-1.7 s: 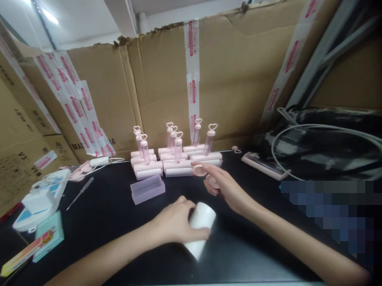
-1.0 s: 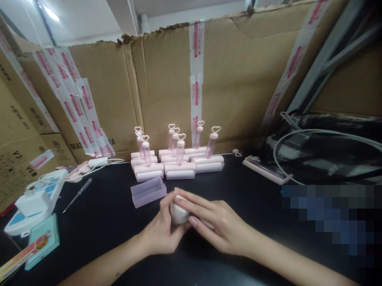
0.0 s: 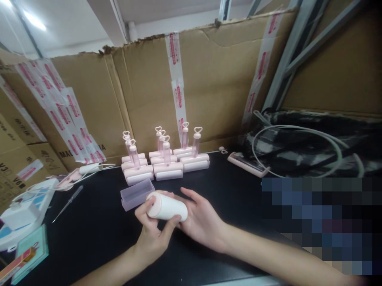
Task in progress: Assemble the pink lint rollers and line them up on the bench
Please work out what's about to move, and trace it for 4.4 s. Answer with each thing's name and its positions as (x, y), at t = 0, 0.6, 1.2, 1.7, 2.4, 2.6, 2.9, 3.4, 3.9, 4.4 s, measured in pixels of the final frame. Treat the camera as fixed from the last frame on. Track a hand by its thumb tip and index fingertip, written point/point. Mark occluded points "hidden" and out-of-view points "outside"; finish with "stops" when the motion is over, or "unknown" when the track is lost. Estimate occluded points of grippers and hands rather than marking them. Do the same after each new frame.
white adhesive roll: (168, 207) (183, 176) (194, 193) (195, 196) (179, 185) (177, 187) (178, 189) (183, 194) (169, 217) (171, 230)
pink roller frame: (247, 165) (247, 165) (247, 165) (247, 165) (208, 166) (191, 183) (194, 188) (196, 195) (181, 222) (184, 232)
round pink end plug: (152, 203) (169, 164) (183, 175) (195, 185) (169, 169) (167, 172) (168, 174) hidden hidden hidden
round pink end plug: (191, 190) (197, 184) hidden hidden hidden hidden hidden hidden hidden hidden
left hand: (172, 216)/(154, 202) (140, 206)/(137, 174) (132, 207)/(135, 181) (209, 199)/(196, 173) (181, 176)/(168, 169) (178, 175)/(167, 172) (179, 178)/(168, 174) (206, 203)/(178, 173) (172, 246)/(178, 204) (175, 256)/(181, 221)
right hand: (179, 188)/(169, 191) (190, 167)/(184, 165) (187, 190)/(185, 183) (205, 159)/(200, 153) (203, 154)/(200, 158) (185, 168)/(184, 171) (193, 170)/(183, 175) (198, 176)/(192, 166) (188, 218)/(175, 214) (192, 225)/(181, 229)

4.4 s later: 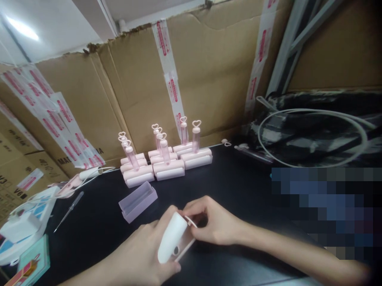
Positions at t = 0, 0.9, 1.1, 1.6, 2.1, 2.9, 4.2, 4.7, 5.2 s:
white adhesive roll: (172, 237) (164, 227) (176, 200) (160, 219) (169, 227) (167, 231) (167, 240) (163, 253) (160, 254)
pink roller frame: (186, 238) (178, 227) (177, 184) (153, 207) (169, 214) (167, 217) (164, 225) (169, 233) (165, 236)
translucent purple roller cover: (138, 202) (138, 202) (138, 202) (171, 227) (173, 233) (170, 237) (167, 246) (163, 260) (159, 261)
translucent pink handle tube: (254, 156) (254, 156) (254, 156) (254, 156) (254, 156) (178, 193) (164, 204) stops
left hand: (177, 266)/(183, 226) (168, 265)/(149, 183) (134, 221)/(120, 183) (158, 236)/(147, 191) (155, 236)/(149, 195) (156, 245)/(156, 209) (156, 255)/(139, 202) (175, 196)/(170, 207) (176, 195)/(164, 211)
right hand: (194, 230)/(183, 235) (179, 218)/(168, 206) (179, 183)/(168, 176) (157, 206)/(147, 197) (193, 165)/(191, 164) (180, 198)/(174, 193) (190, 155)/(195, 160) (215, 146)/(218, 142) (213, 151)/(213, 149)

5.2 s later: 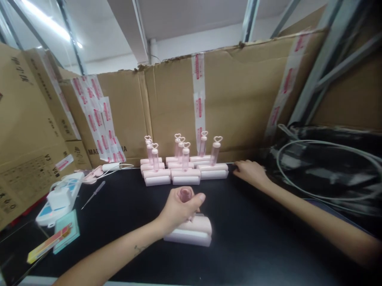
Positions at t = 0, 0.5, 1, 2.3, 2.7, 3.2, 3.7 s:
white adhesive roll: (188, 236) (188, 236) (188, 236) (189, 236) (190, 235) (216, 177) (213, 178)
pink roller frame: (192, 224) (193, 224) (193, 224) (193, 226) (190, 223) (218, 169) (213, 171)
translucent purple roller cover: (187, 241) (188, 240) (188, 240) (188, 241) (188, 239) (215, 181) (213, 181)
translucent pink handle tube: (186, 200) (188, 200) (187, 201) (185, 203) (191, 207) (216, 157) (213, 160)
pink heart-loop cap: hidden (241, 210) (238, 193) (186, 185) (192, 186) (217, 140) (215, 147)
left hand: (207, 191)/(192, 204) (206, 193)/(192, 205) (203, 196)/(193, 206) (175, 179)/(194, 196) (164, 181)/(159, 173) (161, 179)/(145, 160) (136, 156)/(147, 157)
right hand: (232, 167)/(231, 165) (238, 214)/(230, 199) (230, 195)/(225, 187) (182, 185)/(177, 195) (201, 240)/(192, 211) (221, 176)/(225, 164) (226, 147)/(212, 151)

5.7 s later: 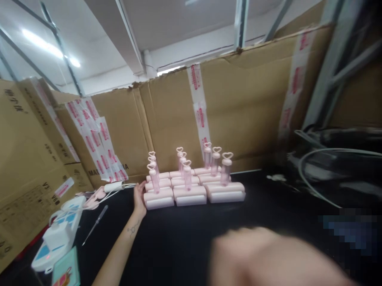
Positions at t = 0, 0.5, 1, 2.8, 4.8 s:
white adhesive roll: (159, 202) (159, 202) (160, 202) (215, 235) (148, 254)
pink roller frame: (158, 194) (158, 194) (158, 194) (232, 236) (162, 252)
translucent purple roller cover: (159, 206) (159, 206) (160, 205) (147, 238) (162, 217)
translucent pink handle tube: (155, 184) (155, 184) (155, 183) (257, 243) (190, 247)
pink heart-loop cap: (152, 169) (152, 169) (151, 169) hidden (217, 222)
left hand: (140, 182)/(146, 180) (139, 184)/(145, 183) (158, 200)/(150, 190) (150, 225)/(141, 211) (162, 242)/(158, 235)

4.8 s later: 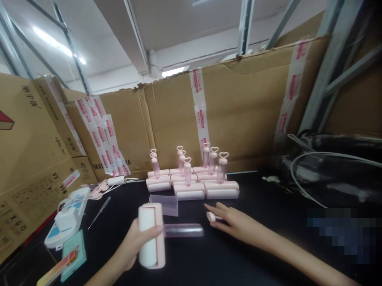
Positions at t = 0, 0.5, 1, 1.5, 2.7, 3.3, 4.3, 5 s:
white adhesive roll: (147, 236) (182, 233) (152, 239) (116, 246) (157, 271) (165, 252) (195, 203) (204, 199)
pink roller frame: (160, 235) (192, 247) (162, 245) (133, 243) (185, 277) (180, 262) (204, 192) (210, 197)
translucent pink handle tube: (184, 230) (220, 272) (242, 238) (259, 212) (241, 207) stops
clear-handled screwdriver: (100, 211) (100, 211) (100, 211) (100, 211) (100, 211) (141, 188) (218, 202) (218, 192)
left hand: (160, 225)/(157, 221) (205, 236)/(200, 209) unknown
right hand: (217, 220)/(206, 206) (198, 214)/(187, 200) unknown

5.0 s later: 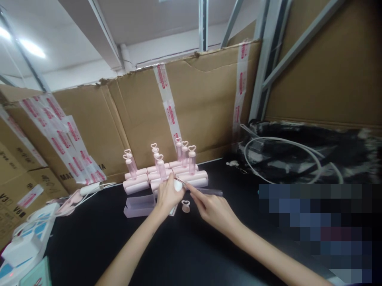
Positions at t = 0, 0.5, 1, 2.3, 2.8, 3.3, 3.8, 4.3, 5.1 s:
white adhesive roll: (177, 193) (178, 186) (174, 185) (176, 197) (174, 199) (175, 189) (153, 186) (126, 188) (131, 183)
pink roller frame: (180, 191) hidden hidden (179, 199) (176, 204) (177, 209) (177, 215) stops
round pink end plug: hidden hidden hidden hidden hidden hidden (151, 178) (140, 185) (131, 203)
clear-handled screwdriver: (186, 184) (189, 188) (188, 187) (186, 187) (183, 188) (184, 192) (191, 178) (145, 179) (147, 181)
left hand: (182, 186)/(178, 179) (184, 186)/(177, 179) (179, 184)/(174, 175) (177, 184)/(172, 180) (175, 184)/(173, 180) (174, 185)/(172, 181) (163, 183)/(153, 171) (135, 188)/(138, 181) (134, 186)/(129, 176)
right hand: (196, 196)/(186, 183) (199, 194)/(191, 184) (199, 196)/(191, 186) (192, 197)/(187, 185) (190, 197)/(184, 187) (188, 199)/(181, 190) (191, 183)/(187, 186) (142, 185)/(139, 179) (142, 186)/(144, 185)

